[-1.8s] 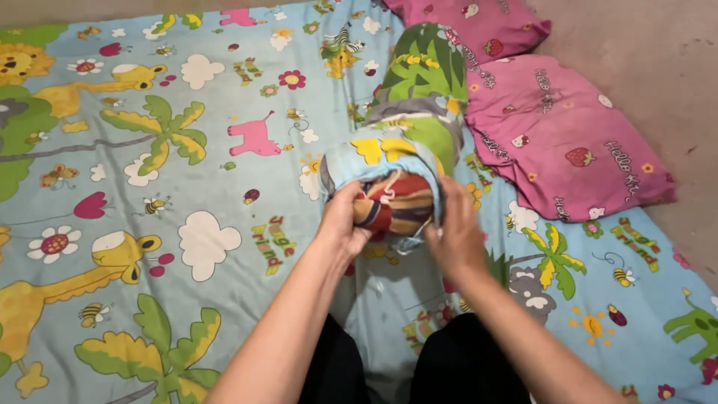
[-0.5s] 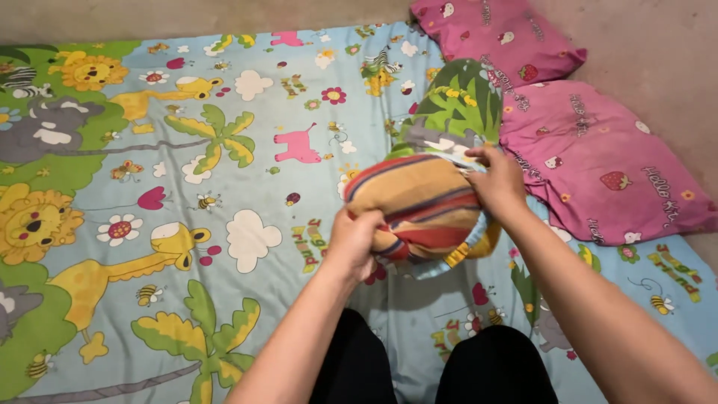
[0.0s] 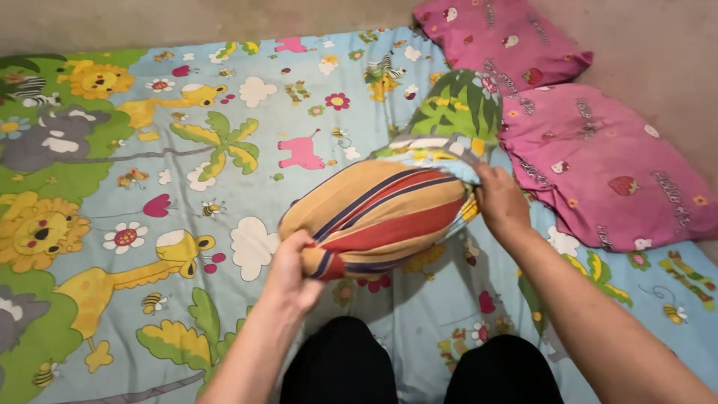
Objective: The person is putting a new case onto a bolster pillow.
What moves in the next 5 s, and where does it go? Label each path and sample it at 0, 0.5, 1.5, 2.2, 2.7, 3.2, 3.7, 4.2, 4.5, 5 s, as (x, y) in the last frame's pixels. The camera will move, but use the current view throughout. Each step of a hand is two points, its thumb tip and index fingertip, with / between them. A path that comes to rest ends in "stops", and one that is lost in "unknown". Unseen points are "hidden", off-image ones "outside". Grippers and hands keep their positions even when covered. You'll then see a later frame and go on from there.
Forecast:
red and tan striped bolster pillow: (387, 215) (338, 220) (327, 232) (310, 226) (298, 268) (268, 279) (258, 281) (286, 272) (234, 268) (230, 274)
green and blue jungle-print bolster case: (449, 129) (430, 136) (407, 132) (395, 134) (377, 147) (367, 155) (360, 151) (348, 148) (331, 153) (347, 157)
left hand: (315, 238)/(335, 223) (336, 235)/(257, 212) (276, 235)/(286, 218) (315, 240)/(315, 219) (278, 259)/(291, 248) (301, 241)/(268, 212) (312, 250)/(290, 219) (263, 260)/(276, 242) (196, 249)/(209, 231) (296, 211)/(267, 184)
right hand: (479, 183)/(475, 166) (385, 199)/(395, 186) (398, 201)/(375, 188) (331, 258)/(360, 210) (406, 197)/(403, 194) (362, 223)/(372, 225) (347, 260)/(351, 227) (383, 206)/(373, 190) (329, 250)/(319, 240) (361, 211)/(358, 208)

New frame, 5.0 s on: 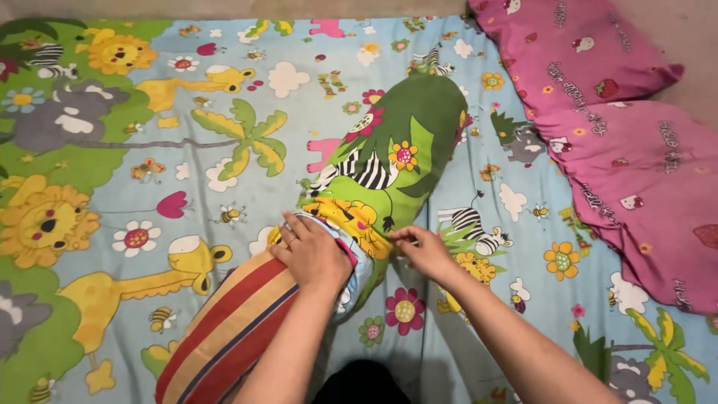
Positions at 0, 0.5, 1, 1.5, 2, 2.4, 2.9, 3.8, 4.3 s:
red and tan striped bolster pillow: (249, 314) (279, 329) (282, 383) (302, 306) (389, 326) (363, 296) (382, 295) (320, 285) (329, 278)
green and blue jungle-print bolster case: (387, 180) (406, 197) (456, 268) (512, 271) (551, 282) (545, 265) (507, 230) (468, 222) (462, 196)
left hand: (327, 244)/(297, 211) (374, 277)/(380, 265) (395, 291)/(386, 287) (436, 209)/(433, 209) (473, 164)/(478, 148) (456, 162)/(471, 139) (389, 186)/(382, 160) (319, 248)/(322, 235) (293, 249)/(292, 222)
right hand: (398, 243)/(394, 238) (433, 200)/(452, 203) (536, 196)/(539, 200) (467, 244)/(470, 239) (500, 323)/(554, 286) (485, 289)/(491, 276) (472, 243)/(485, 240) (371, 270)/(385, 215) (419, 235)/(424, 200)

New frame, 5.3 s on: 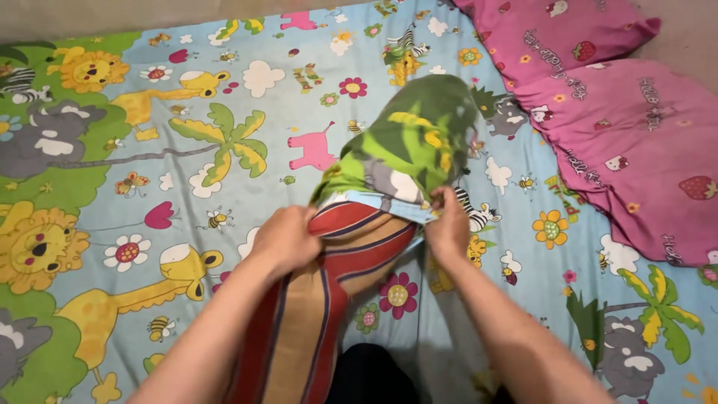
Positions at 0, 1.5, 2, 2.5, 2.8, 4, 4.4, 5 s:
red and tan striped bolster pillow: (325, 275) (296, 265) (253, 261) (297, 273) (312, 261) (331, 294) (326, 280) (303, 274)
green and blue jungle-print bolster case: (404, 157) (414, 181) (390, 176) (393, 157) (399, 149) (394, 167) (529, 204) (518, 234)
left hand: (311, 239)/(318, 227) (321, 256)/(314, 237) (300, 246)/(299, 227) (315, 269)/(328, 248) (268, 249)/(285, 228) (328, 273)/(335, 250) (364, 230)/(350, 197) (358, 249)/(362, 246)
right hand: (432, 217)/(437, 191) (407, 179)/(403, 162) (316, 287)/(357, 228) (415, 222)/(415, 186) (423, 189)/(421, 172) (449, 210)/(443, 191) (439, 173)/(438, 145) (423, 269)/(425, 220)

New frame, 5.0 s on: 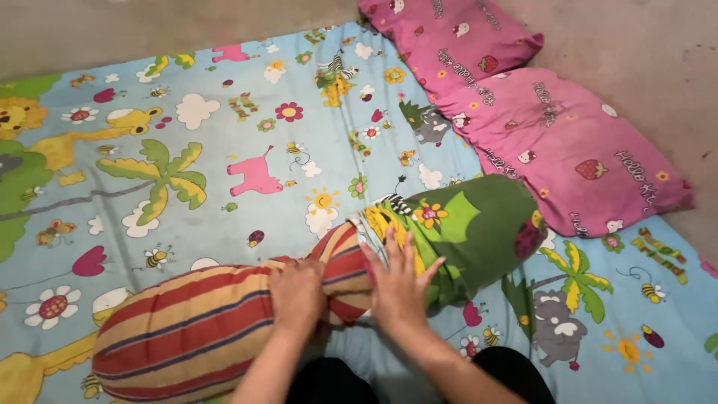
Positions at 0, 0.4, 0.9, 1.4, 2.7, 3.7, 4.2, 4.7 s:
red and tan striped bolster pillow: (258, 312) (283, 285) (269, 287) (257, 281) (255, 288) (265, 283) (264, 300) (260, 309)
green and blue jungle-print bolster case: (454, 241) (467, 221) (464, 205) (441, 194) (431, 216) (461, 254) (453, 269) (453, 272)
left hand: (312, 278)/(316, 273) (287, 250)/(292, 243) (352, 246)/(362, 208) (338, 236)/(341, 229) (333, 264)/(339, 254) (335, 273)/(354, 243) (376, 317)/(368, 242) (386, 313)/(377, 262)
right hand: (377, 287)/(371, 240) (457, 243)/(446, 206) (411, 210)/(415, 186) (429, 242)/(427, 191) (434, 263)/(435, 213) (569, 206)/(575, 214) (474, 241)/(498, 246) (493, 238)/(505, 237)

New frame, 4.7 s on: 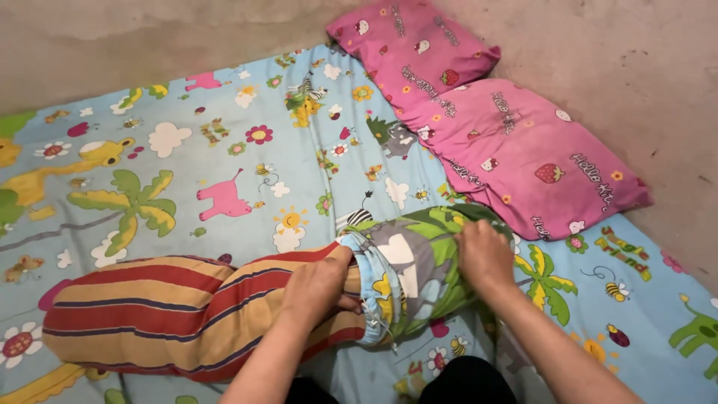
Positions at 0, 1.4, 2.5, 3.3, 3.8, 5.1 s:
red and tan striped bolster pillow: (230, 312) (229, 274) (236, 295) (234, 303) (242, 310) (243, 315)
green and blue jungle-print bolster case: (421, 269) (415, 249) (418, 253) (424, 265) (443, 283) (442, 239)
left hand: (355, 311)/(345, 262) (303, 251)/(307, 236) (310, 289)/(315, 276) (340, 308)/(337, 294) (368, 296)/(341, 262) (372, 305)/(324, 265)
right hand: (456, 235)/(467, 233) (459, 257)/(472, 257) (468, 281)/(468, 281) (483, 224)/(495, 226) (399, 248)/(414, 247) (380, 238)/(383, 243)

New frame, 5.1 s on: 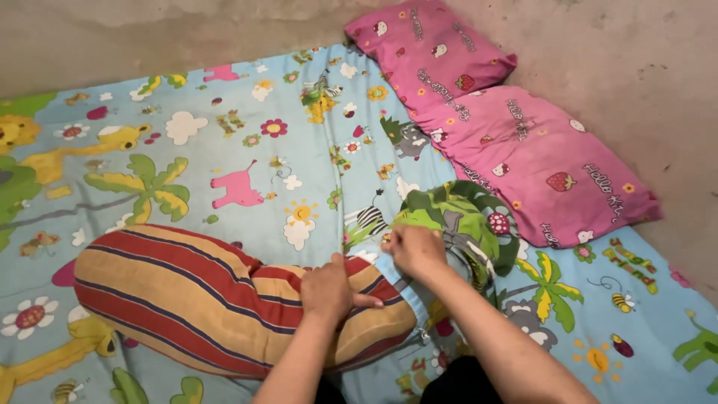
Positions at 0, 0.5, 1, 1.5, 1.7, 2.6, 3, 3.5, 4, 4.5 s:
red and tan striped bolster pillow: (256, 312) (261, 322) (268, 328) (272, 321) (270, 309) (264, 316) (264, 315) (271, 308) (273, 312) (261, 315)
green and blue jungle-print bolster case: (454, 247) (454, 230) (475, 237) (489, 234) (497, 236) (480, 255) (479, 253) (483, 249) (480, 249) (482, 228)
left hand: (383, 309)/(336, 267) (399, 319)/(368, 296) (426, 297)/(371, 264) (418, 290)/(381, 259) (419, 284)/(382, 259) (401, 299)/(399, 268) (385, 288)/(386, 263) (396, 272)/(401, 256) (391, 274)/(396, 256) (372, 250)/(373, 236)
right hand: (393, 243)/(395, 248) (449, 229)/(460, 228) (411, 253)/(421, 245) (525, 187)/(532, 186) (538, 185)/(548, 187) (489, 242)/(501, 249) (477, 243)/(494, 253) (497, 221)/(505, 218) (489, 215)/(491, 212) (444, 256)/(436, 217)

